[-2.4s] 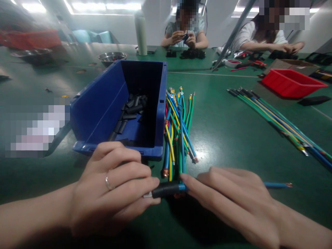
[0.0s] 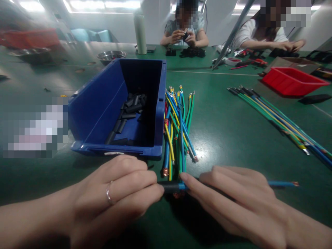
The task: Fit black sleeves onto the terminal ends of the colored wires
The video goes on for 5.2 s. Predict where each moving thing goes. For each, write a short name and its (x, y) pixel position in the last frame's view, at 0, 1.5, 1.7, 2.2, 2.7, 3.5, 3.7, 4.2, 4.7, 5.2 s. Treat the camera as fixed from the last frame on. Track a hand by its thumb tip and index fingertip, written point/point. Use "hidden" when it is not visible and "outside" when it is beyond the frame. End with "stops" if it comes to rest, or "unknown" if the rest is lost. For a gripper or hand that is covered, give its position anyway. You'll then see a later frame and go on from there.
blue wire with ring terminal: (218, 186) (193, 187) (202, 171) (222, 118) (221, 121) (229, 132) (230, 125) (248, 114) (253, 106) (252, 105)
black sleeve: (167, 187) (140, 184) hidden (201, 78) (204, 98) (208, 100) (208, 96) (230, 89) (233, 86) (233, 87)
right hand: (202, 191)/(183, 178) (207, 190)/(187, 174) (212, 171)/(202, 167) (220, 127)/(224, 129) (221, 126)/(224, 127) (237, 140)/(233, 144) (237, 133)/(230, 133) (254, 120)/(248, 118) (249, 118)/(250, 116) (242, 118)/(241, 115)

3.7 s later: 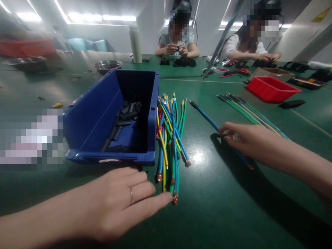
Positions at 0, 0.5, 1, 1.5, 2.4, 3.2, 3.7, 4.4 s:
blue wire with ring terminal: (218, 129) (234, 119) (238, 112) (236, 111) (254, 124) stops
black sleeve: (194, 105) (214, 98) (216, 96) stops
blue wire with ring terminal: (176, 131) (176, 131) (176, 131) (176, 131) (176, 131) (187, 136) (197, 138) (209, 139)
left hand: (148, 201)/(172, 196) (148, 199)/(172, 197) (148, 200)/(172, 195) (148, 200)/(173, 195) (151, 200)/(173, 196) (147, 198)/(172, 194) (151, 201)/(173, 197) (153, 206)/(174, 193)
right hand: (225, 137)/(219, 137) (240, 125)/(235, 123) (235, 123)/(237, 121) (229, 123)/(229, 119) (195, 161)/(181, 155) (195, 152)/(188, 136) (198, 142)/(188, 136) (205, 144)/(212, 151)

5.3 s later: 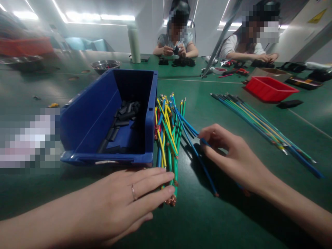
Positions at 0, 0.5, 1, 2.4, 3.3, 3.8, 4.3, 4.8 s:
blue wire with ring terminal: (203, 140) (207, 137) (210, 130) (172, 201) (175, 198) (194, 187) (191, 175) (197, 191)
left hand: (148, 211)/(171, 194) (148, 209)/(172, 192) (148, 206)/(172, 193) (134, 225)/(161, 204) (136, 242)/(167, 202) (105, 178)/(127, 155) (134, 170)/(126, 161) (133, 177)/(133, 158)
right hand: (204, 146)/(200, 142) (205, 143)/(195, 138) (204, 138)/(212, 123) (175, 209)/(157, 197) (199, 202)/(172, 179) (201, 182)/(186, 169) (198, 175)/(186, 167) (193, 189)/(189, 182)

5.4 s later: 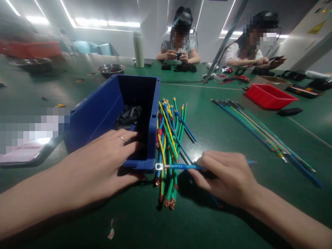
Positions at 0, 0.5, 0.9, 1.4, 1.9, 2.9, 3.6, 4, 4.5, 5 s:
blue wire with ring terminal: (201, 167) (195, 176) (196, 170) (199, 167) (198, 162) (192, 170) (187, 171) (185, 168) (187, 166) (186, 170)
black sleeve: hidden hidden hidden (133, 149) (142, 161) hidden (145, 169) (141, 167) (145, 165) (148, 169)
left hand: (140, 171)/(142, 156) (136, 170)/(139, 162) (138, 171)/(138, 163) (135, 157)/(124, 154) (133, 171)/(143, 158) unknown
right hand: (190, 167)/(204, 176) (185, 177)/(195, 183) (187, 173)/(193, 175) (193, 168)/(194, 169) (192, 164)/(195, 168) (185, 172)/(186, 174) (186, 173)/(180, 170) (188, 171)/(181, 164) (190, 169)/(183, 162) (188, 172)/(181, 165)

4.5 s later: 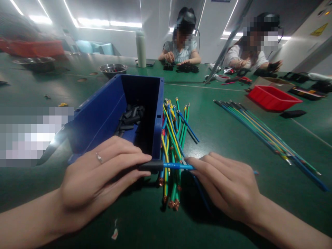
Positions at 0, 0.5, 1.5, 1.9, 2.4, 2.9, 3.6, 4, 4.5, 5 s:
blue wire with ring terminal: (193, 167) (192, 171) (191, 175) (191, 175) (190, 178) (188, 177) (185, 178) (189, 178) (198, 171) (229, 124)
black sleeve: (151, 165) (154, 169) (154, 176) (157, 176) (157, 178) (157, 178) (157, 179) (157, 178) (153, 174) (221, 83)
left hand: (141, 169)/(150, 161) (141, 171)/(154, 166) (143, 175)/(153, 169) (144, 178)/(154, 169) (146, 179)/(155, 169) (146, 179)/(155, 169) (144, 179)/(154, 169) (144, 178)/(154, 169) (140, 181)/(145, 174) (138, 176)/(154, 171)
right hand: (196, 170)/(188, 163) (194, 173)/(185, 166) (197, 176)/(185, 163) (194, 177)/(183, 166) (191, 178)/(180, 165) (190, 179)/(181, 168) (192, 181)/(179, 165) (190, 179)/(178, 163) (203, 175)/(196, 169) (230, 129)/(222, 135)

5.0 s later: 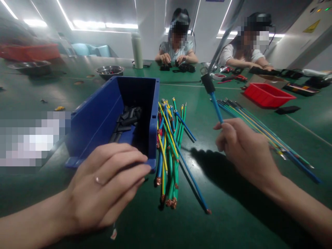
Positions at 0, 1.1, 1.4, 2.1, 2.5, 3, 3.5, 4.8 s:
blue wire with ring terminal: (222, 122) (215, 140) (219, 131) (235, 120) (232, 117) (242, 126) stops
black sleeve: (208, 84) (191, 114) (193, 109) (211, 101) stops
short blue wire with ring terminal: (186, 127) (186, 127) (186, 127) (186, 127) (186, 127) (186, 127) (187, 130) (192, 134)
left hand: (134, 176)/(149, 171) (153, 230)/(165, 229) (155, 233)/(162, 230) (153, 226)/(162, 228) (151, 221)/(159, 226) (158, 226)/(165, 225) (117, 190)/(128, 175) (137, 170)/(137, 172)
right hand: (223, 127)/(217, 133) (221, 149)/(221, 150) (224, 137)/(220, 136) (233, 128)/(237, 126) (226, 128)/(229, 123) (191, 152)/(183, 136) (196, 147)/(202, 149) (194, 151)/(196, 149)

